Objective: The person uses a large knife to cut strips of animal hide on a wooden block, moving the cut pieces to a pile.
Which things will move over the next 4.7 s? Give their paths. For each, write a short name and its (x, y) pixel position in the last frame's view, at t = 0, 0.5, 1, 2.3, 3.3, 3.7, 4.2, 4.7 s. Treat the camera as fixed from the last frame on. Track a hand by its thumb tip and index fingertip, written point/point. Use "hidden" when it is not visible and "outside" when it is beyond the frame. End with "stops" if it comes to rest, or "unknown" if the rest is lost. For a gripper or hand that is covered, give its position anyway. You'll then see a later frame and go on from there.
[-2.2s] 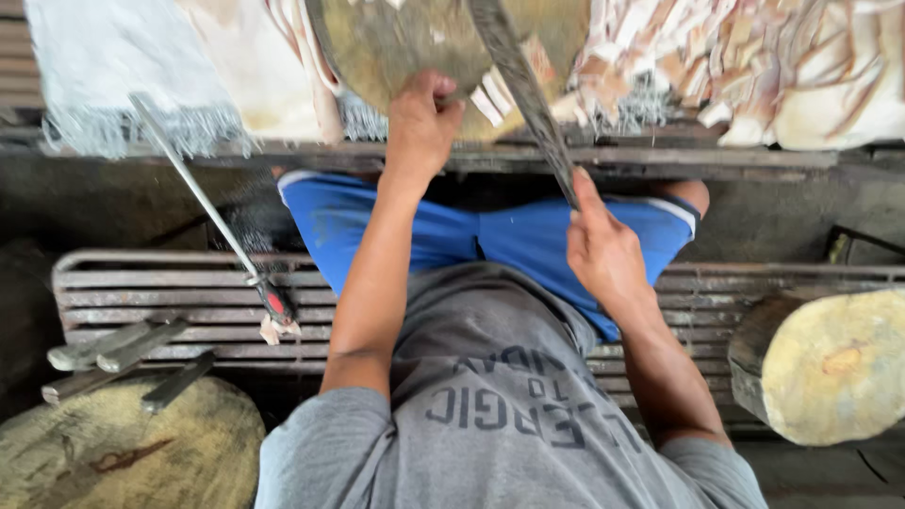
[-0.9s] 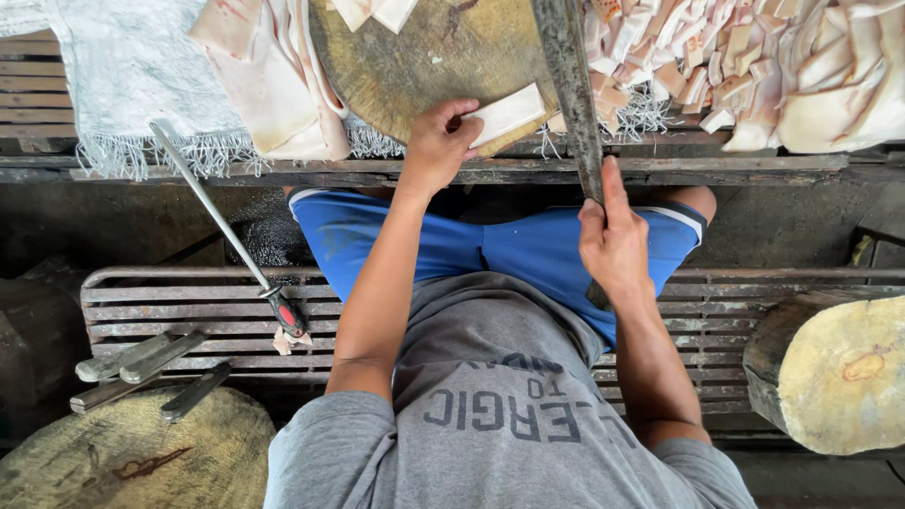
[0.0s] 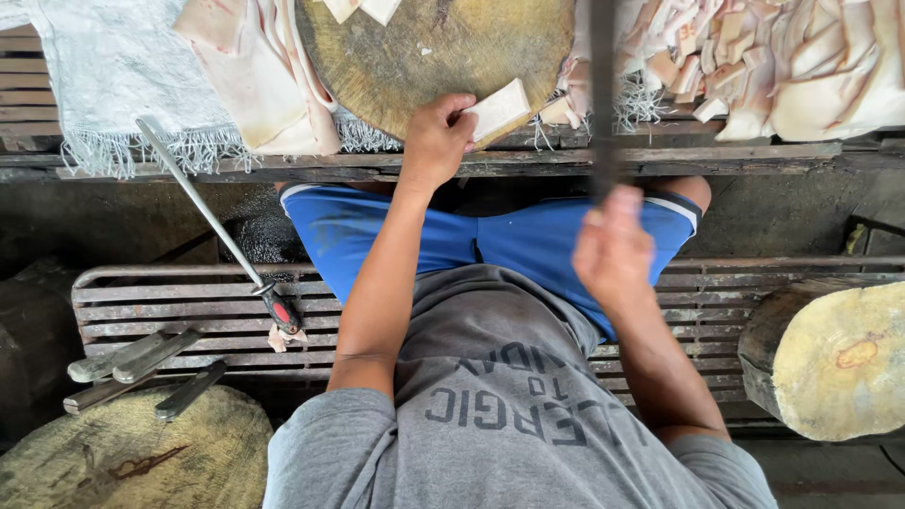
large steel knife: (602, 99) (658, 99) (586, 99) (690, 52) (556, 79) (672, 98) (652, 94) (633, 97)
pale hide strip: hidden hidden hidden outside (494, 106) (481, 109) (475, 112) (468, 112)
left hand: (473, 113)/(474, 101) (472, 110)/(459, 97) (470, 117)/(455, 108) (401, 16)/outside (476, 139)/(470, 97) (465, 138)/(460, 102) (468, 141)/(460, 102) (468, 136)/(452, 99)
right hand: (594, 214)/(618, 177) (623, 217)/(665, 186) (610, 228)/(630, 185) (675, 129)/(707, 81) (580, 205)/(588, 159) (628, 212)/(670, 179) (621, 211)/(663, 177) (614, 221)/(650, 185)

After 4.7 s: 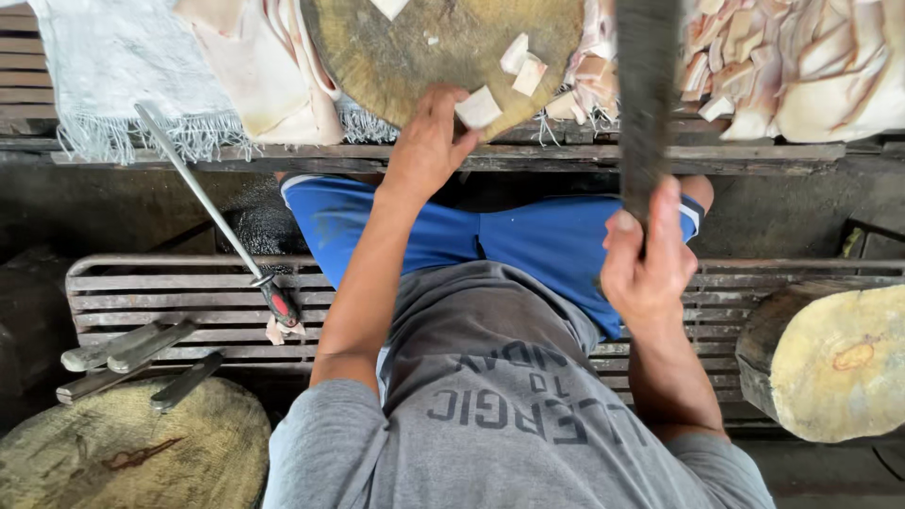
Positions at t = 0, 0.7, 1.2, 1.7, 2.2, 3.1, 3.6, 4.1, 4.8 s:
large steel knife: (646, 99) (503, 133) (706, 31) (625, 76) (524, 80) (656, 99) (626, 97) (546, 93) (650, 27)
pale hide strip: (390, 7) (390, 7) outside (500, 109) (500, 100) (481, 99) (478, 104) (467, 104) hidden
left hand: (476, 134)/(461, 96) (407, 35)/(393, 1) (415, 5)/outside (474, 111)/(474, 95) (466, 107)/(464, 93) (469, 103)/(461, 94) (469, 108)/(452, 100) (447, 97)/(434, 82) outside
right hand: (623, 224)/(661, 189) (576, 243)/(583, 195) (693, 117)/(728, 66) (621, 186)/(648, 136) (579, 217)/(580, 166) (635, 223)/(671, 191) (625, 220)/(653, 181) (584, 219)/(599, 170) (654, 113)/(685, 69)

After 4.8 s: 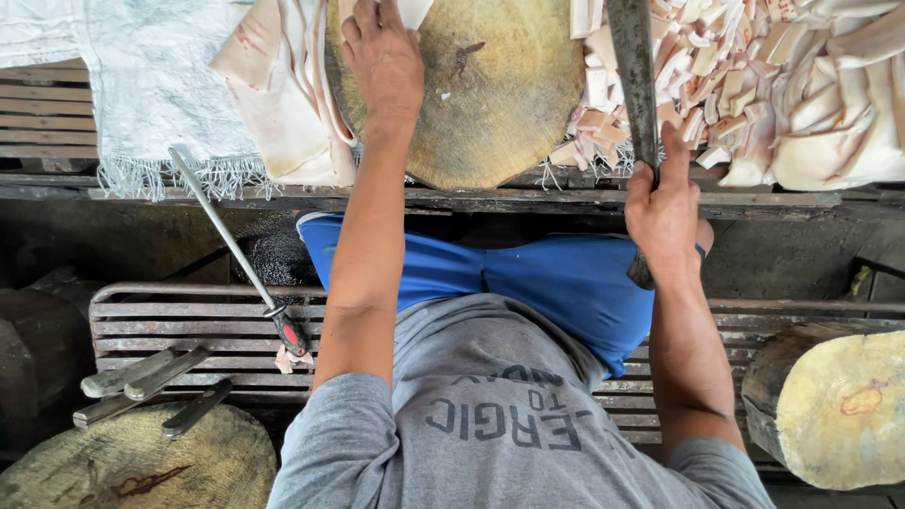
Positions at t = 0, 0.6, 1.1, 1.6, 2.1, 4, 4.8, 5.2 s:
large steel knife: (638, 88) (603, 121) (723, 162) (723, 162) (619, 152) (645, 109) (634, 141) (660, 151)
pale hide strip: (407, 13) (480, 69) (493, 153) (486, 145) (475, 150) hidden hidden hidden
left hand: (415, 39)/(385, 1) (465, 88)/(465, 82) (472, 153)/(468, 135) (467, 149)/(464, 129) (460, 151)/(455, 135) unknown
right hand: (645, 164)/(672, 126) (605, 221)/(629, 176) (635, 262)/(694, 251) (659, 266)/(715, 244) (616, 252)/(645, 216) (644, 194)/(666, 150) (605, 245)/(634, 218) (634, 251)/(669, 220)

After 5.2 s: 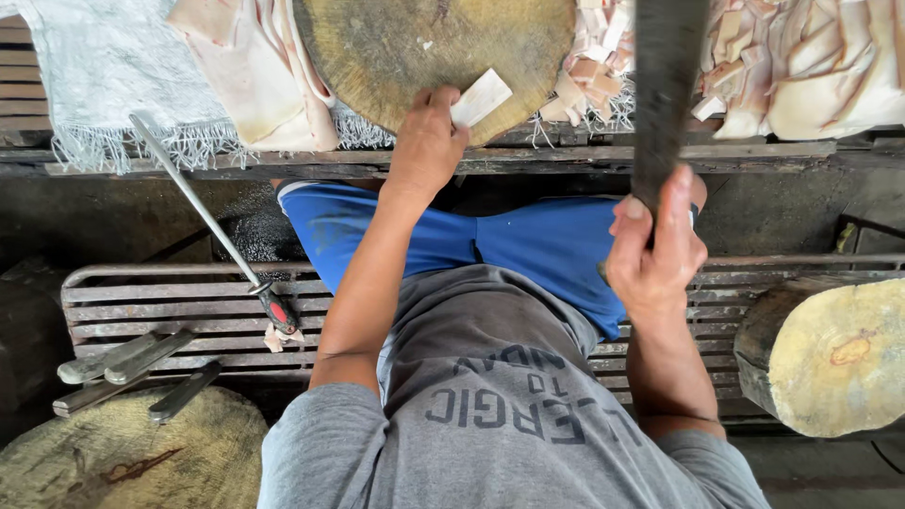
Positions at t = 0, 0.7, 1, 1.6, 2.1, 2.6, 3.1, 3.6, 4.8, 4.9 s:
large steel knife: (662, 96) (508, 97) (536, 95) (609, 2) (709, 15) (527, 60) (570, 67) (690, 85) (497, 146) (519, 98)
narrow pinkish hide strip: hidden hidden hidden outside outside (496, 91) (490, 98) (489, 95) (496, 97) (527, 65)
left hand: (460, 127)/(453, 96) (465, 132)/(447, 101) (462, 130)/(447, 106) outside outside (474, 123)/(485, 90) (466, 134)/(460, 100) (473, 128)/(462, 98) (450, 123)/(434, 110) (440, 120)/(428, 105)
right hand: (634, 207)/(672, 168) (568, 224)/(582, 187) (579, 224)/(590, 178) (650, 59)/(665, 27) (701, 67)/(718, 25) (569, 157)/(575, 107) (589, 180)/(605, 135) (622, 191)/(661, 155) (586, 230)/(594, 188) (603, 192)/(616, 154)

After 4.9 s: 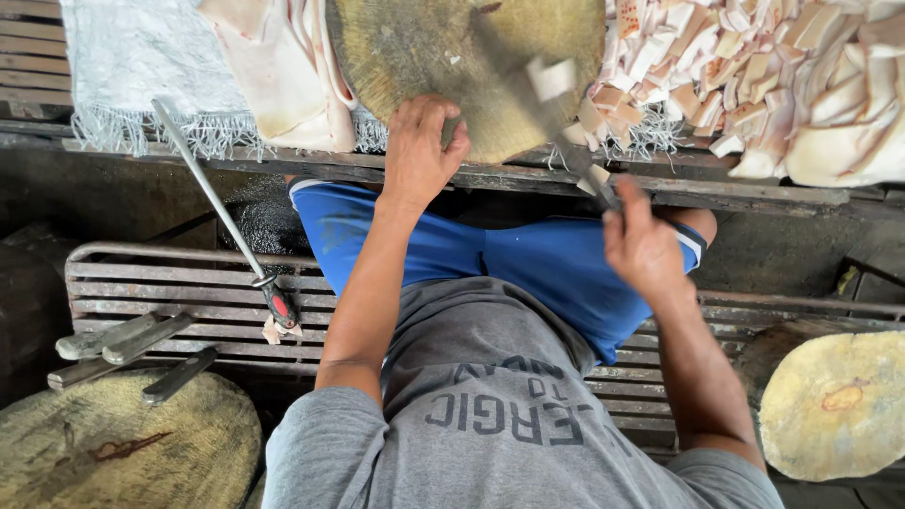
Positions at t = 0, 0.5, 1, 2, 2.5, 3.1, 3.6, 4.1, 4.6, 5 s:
large steel knife: (540, 110) (534, 57) (391, 51) (392, 51) (348, 53) (644, 62) (600, 87) (558, 85) (556, 72) (576, 87)
large sheet of pale hide: (280, 75) (280, 75) (353, 55) (300, 40) (291, 62) (509, 54) (487, 81) (472, 85) (485, 89) (473, 91)
left hand: (460, 126)/(450, 111) (329, 58)/(314, 32) (327, 54)/(291, 41) (271, 52)/(263, 45) (250, 36)/(243, 32) (476, 1)/outside (449, 81)/(441, 72) (418, 96)/(406, 73) (424, 100)/(424, 71) (424, 91)/(425, 67)
right hand: (615, 211)/(632, 174) (550, 155)/(563, 106) (428, 150)/(435, 107) (423, 139)/(425, 96) (387, 136)/(390, 94) (598, 179)/(629, 136) (611, 211)/(632, 166) (584, 195)/(601, 147) (606, 178)/(628, 131) (589, 200)/(608, 152)

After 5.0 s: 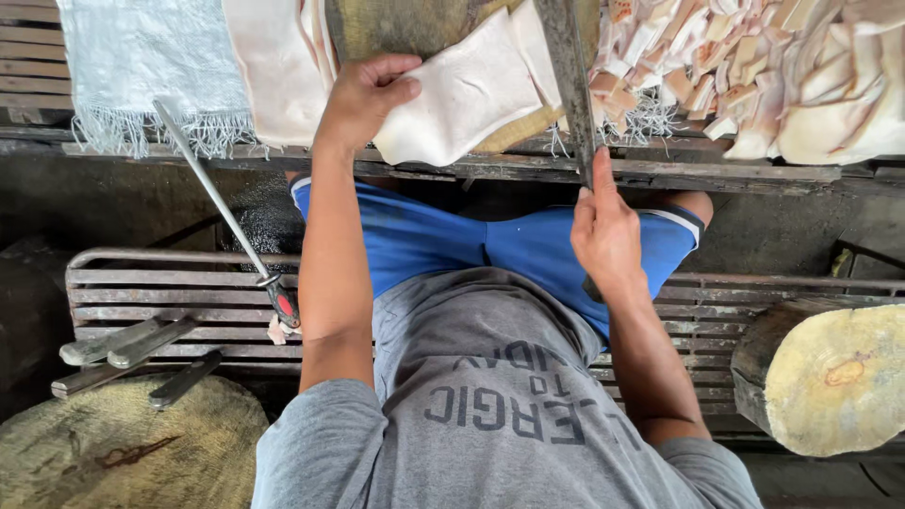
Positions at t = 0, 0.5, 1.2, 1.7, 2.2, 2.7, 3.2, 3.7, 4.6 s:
large steel knife: (571, 82) (563, 78) (552, 81) (509, 77) (493, 78) (539, 78) (501, 80) (484, 61) (585, 79)
large sheet of pale hide: (467, 88) (464, 92) (468, 93) (465, 84) (442, 96) (458, 88) (452, 88) (433, 77) (458, 85)
left hand: (417, 88)/(417, 64) (410, 94)/(408, 71) (421, 87)/(417, 66) (420, 83)/(415, 63) (414, 95)/(411, 71) (435, 54)/(417, 30) (417, 102)/(386, 68) (410, 112)/(390, 80) (432, 95)/(401, 66)
right hand: (586, 195)/(604, 147) (589, 193)/(615, 144) (569, 195)/(586, 142) (556, 196)/(564, 148) (550, 214)/(552, 164) (567, 189)/(579, 138) (551, 191)/(560, 139) (542, 189)/(545, 137) (591, 192)/(622, 154)

